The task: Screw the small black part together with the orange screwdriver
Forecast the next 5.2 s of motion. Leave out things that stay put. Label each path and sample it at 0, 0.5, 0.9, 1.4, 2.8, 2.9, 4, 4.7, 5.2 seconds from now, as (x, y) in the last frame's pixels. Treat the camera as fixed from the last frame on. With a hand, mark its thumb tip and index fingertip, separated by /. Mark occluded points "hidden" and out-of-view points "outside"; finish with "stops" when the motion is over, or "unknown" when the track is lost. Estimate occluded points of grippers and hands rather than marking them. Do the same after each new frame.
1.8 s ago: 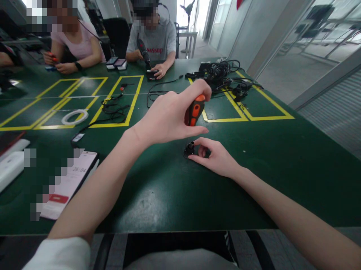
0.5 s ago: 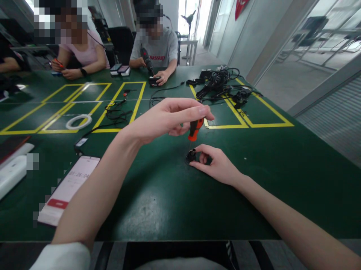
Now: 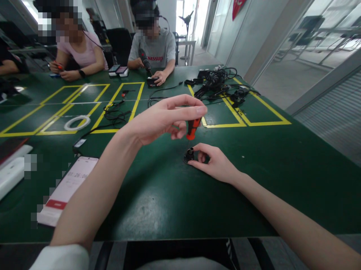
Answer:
left hand: (214, 112)/(203, 117) (206, 97)/(205, 119) (208, 101)/(203, 120) (207, 109)/(208, 115) (201, 104)/(202, 118) (201, 107)/(204, 116) (214, 115)/(195, 120) (206, 130)/(208, 124) (194, 127)/(209, 124)

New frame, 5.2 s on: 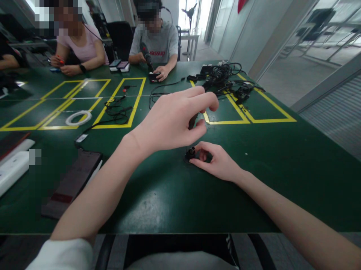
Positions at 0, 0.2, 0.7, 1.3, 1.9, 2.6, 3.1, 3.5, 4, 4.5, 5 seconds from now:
orange and black screwdriver: (193, 121) (193, 123) (192, 128) (192, 135) (194, 133) (196, 132) (176, 138) (176, 141) (171, 127) (179, 137) (183, 143)
small black part: (195, 154) (195, 154) (196, 156) (202, 158) (200, 158) (196, 161) (190, 162) (191, 163) (190, 160) (190, 161) (191, 163)
left hand: (198, 122)/(214, 119) (197, 120)/(219, 114) (207, 120)/(220, 125) (200, 128)/(210, 134) (192, 127)/(218, 126) (215, 138)/(211, 134) (186, 150)/(187, 152) (183, 152)/(184, 153) (187, 146)/(177, 147) (188, 153)/(180, 151) (187, 156)/(186, 157)
right hand: (190, 160)/(194, 157) (190, 159)/(193, 157) (190, 160)/(192, 158) (191, 161)/(194, 160) (191, 162)/(192, 159) (188, 164)/(188, 162) (186, 170)/(186, 162) stops

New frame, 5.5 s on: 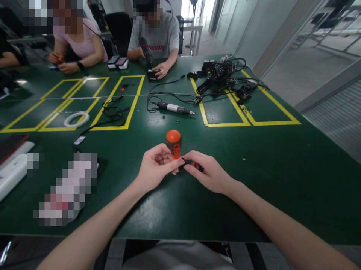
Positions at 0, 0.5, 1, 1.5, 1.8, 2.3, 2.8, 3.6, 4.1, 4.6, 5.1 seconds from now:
orange and black screwdriver: (176, 149) (175, 143) (179, 143) (185, 147) (183, 148) (180, 141) (179, 143) (183, 144) (181, 145) (182, 149) (175, 143)
left hand: (188, 164)/(177, 159) (185, 158)/(178, 156) (184, 156)/(182, 156) (186, 157)/(184, 158) (192, 161)/(180, 156) (184, 155)/(182, 154) (185, 158)/(180, 153) (185, 158)/(181, 157) (185, 162)/(182, 158) (190, 163)/(181, 158) (182, 158)/(179, 157)

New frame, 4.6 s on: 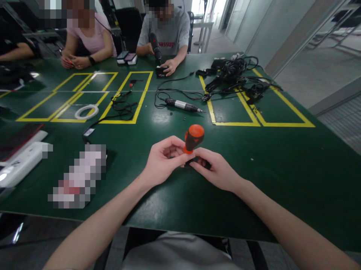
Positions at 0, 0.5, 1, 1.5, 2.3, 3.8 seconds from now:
orange and black screwdriver: (191, 144) (184, 138) (185, 136) (186, 145) (200, 155) (219, 153)
small black part: (194, 162) (194, 160) (193, 162) (194, 163) hidden (184, 163)
left hand: (199, 159)/(189, 153) (191, 153)/(187, 152) (190, 153)/(188, 152) (194, 160)/(184, 155) (199, 167)/(187, 165) (192, 175)/(188, 165)
right hand: (191, 163)/(187, 162) (190, 163)/(187, 161) (188, 167)/(182, 159) (189, 168)/(182, 161) (190, 162)/(192, 161) (193, 163)/(199, 166)

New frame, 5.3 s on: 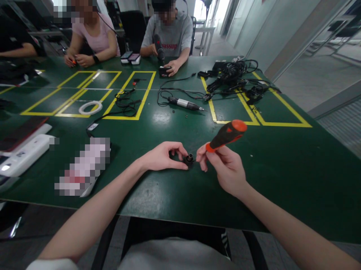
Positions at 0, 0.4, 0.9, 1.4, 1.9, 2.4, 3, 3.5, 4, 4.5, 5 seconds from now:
orange and black screwdriver: (219, 140) (221, 148) (224, 151) (223, 142) (217, 141) (224, 146) (225, 145) (223, 139) (225, 136) (224, 136) (220, 139)
left hand: (189, 170)/(186, 160) (189, 168)/(185, 159) (189, 169)/(184, 161) (189, 168)/(184, 161) (189, 173)/(194, 157) (192, 174)/(190, 161) (191, 172)/(189, 162) (193, 172)/(189, 163) (195, 170)/(188, 164) (194, 172)/(193, 164) (191, 172)/(190, 159)
right hand: (206, 150)/(200, 157) (197, 156)/(203, 158) (197, 159)/(204, 160) (201, 156)/(203, 155) (200, 155)/(203, 156) (199, 155)/(206, 159) (199, 154)/(204, 157) (205, 151)/(208, 151) (210, 146)/(208, 147) (207, 150)/(206, 147) (202, 151)/(201, 154)

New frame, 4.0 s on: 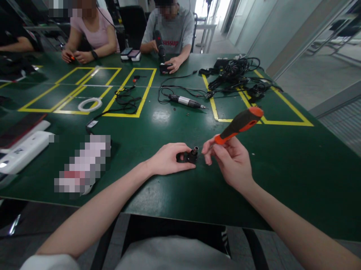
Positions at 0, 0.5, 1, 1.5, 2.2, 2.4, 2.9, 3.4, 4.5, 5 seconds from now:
orange and black screwdriver: (228, 133) (227, 134) (223, 137) (227, 145) (221, 140) (222, 134) (225, 143) (222, 141) (223, 139) (225, 137)
left hand: (196, 168)/(189, 162) (195, 170)/(194, 162) (192, 170)/(191, 157) (191, 167)/(191, 157) (191, 171)/(192, 158) (192, 171)/(192, 159) (193, 177)/(192, 155) (192, 171)/(191, 159) (193, 168)/(191, 157) (192, 168)/(190, 158)
right hand: (213, 144)/(210, 144) (209, 148)/(209, 145) (205, 149)/(203, 152) (204, 153)/(208, 158) (204, 153)/(203, 155) (207, 150)/(202, 150) (199, 155)/(205, 154) (203, 154)/(204, 155) (207, 152)/(204, 150) (209, 149)/(206, 148)

